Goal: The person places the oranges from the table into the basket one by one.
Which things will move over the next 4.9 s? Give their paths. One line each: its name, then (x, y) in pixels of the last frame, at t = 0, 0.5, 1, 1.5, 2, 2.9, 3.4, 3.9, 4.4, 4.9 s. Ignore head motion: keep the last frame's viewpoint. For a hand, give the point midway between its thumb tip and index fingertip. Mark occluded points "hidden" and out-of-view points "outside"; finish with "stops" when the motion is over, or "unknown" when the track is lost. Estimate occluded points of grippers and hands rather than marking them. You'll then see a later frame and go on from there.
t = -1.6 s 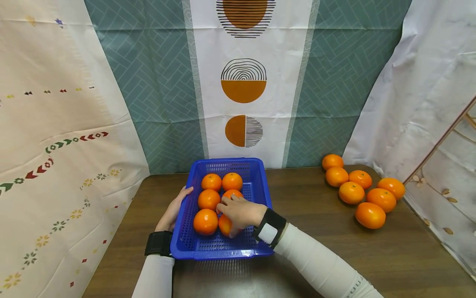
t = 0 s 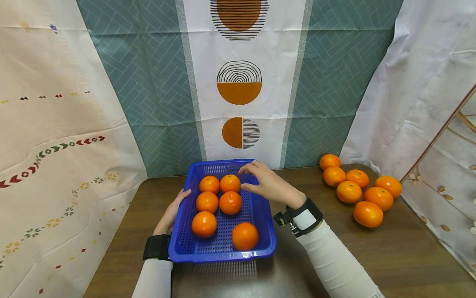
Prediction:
right hand: (239, 182) (258, 170) (285, 162) (322, 160) (343, 171) (343, 186) (343, 188) (341, 189) (341, 185) (342, 181)

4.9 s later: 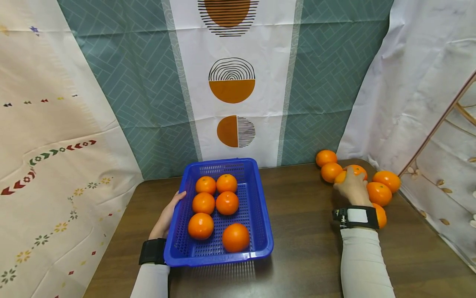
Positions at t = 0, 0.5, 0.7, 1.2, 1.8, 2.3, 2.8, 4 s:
yellowish orange: (344, 180) (337, 173) (330, 169) (318, 165) (296, 167) (276, 173) (268, 178) (233, 189)
right hand: (339, 177) (330, 169) (324, 167) (311, 163) (289, 165) (268, 174) (258, 180) (223, 195)

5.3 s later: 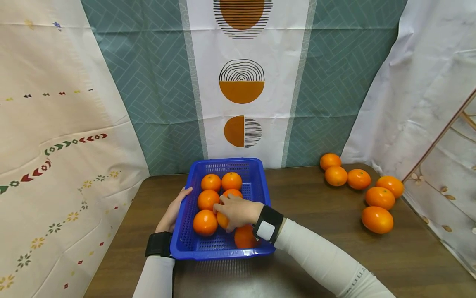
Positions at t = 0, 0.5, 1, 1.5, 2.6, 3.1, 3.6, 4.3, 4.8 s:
right hand: (218, 224) (220, 225) (220, 222) (220, 224) (218, 198) (239, 171) (269, 158) (364, 155) (398, 181)

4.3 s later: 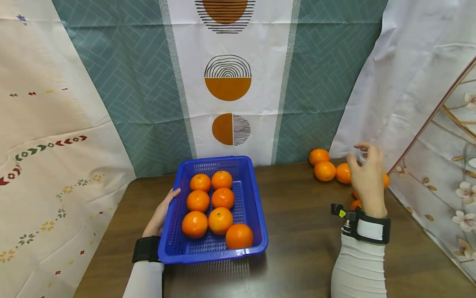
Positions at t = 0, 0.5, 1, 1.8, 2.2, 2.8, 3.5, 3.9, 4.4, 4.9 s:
large glossy orange: (358, 208) (358, 208) (358, 208) (362, 211) (364, 203) (337, 179) (292, 170) (284, 170) (262, 170) (241, 186)
right hand: (351, 150) (384, 174) (365, 196) (357, 209) (359, 200) (329, 174) (285, 165) (275, 166) (252, 168) (229, 187)

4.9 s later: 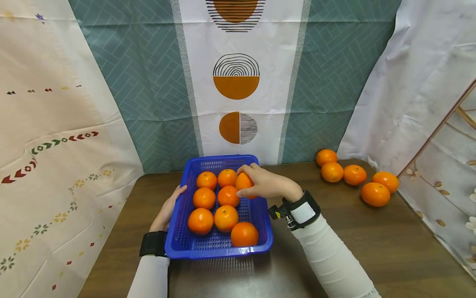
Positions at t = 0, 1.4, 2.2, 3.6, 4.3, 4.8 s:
large glossy orange: (248, 184) (246, 205) (246, 203) stops
right hand: (235, 185) (232, 205) (230, 199) (252, 163) (297, 149) (326, 149)

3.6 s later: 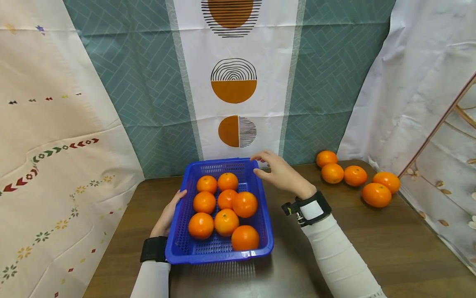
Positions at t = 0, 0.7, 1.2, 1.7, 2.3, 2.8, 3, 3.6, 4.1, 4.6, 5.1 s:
small orange: (332, 173) (332, 173) (332, 173) (332, 173) (332, 173) (329, 174) (328, 174) (323, 172) (312, 166) (300, 163) (292, 164)
right hand: (250, 166) (296, 151) (325, 151) (326, 159) (324, 168) (322, 172) (320, 174) (316, 171) (306, 165) (293, 162) (286, 163)

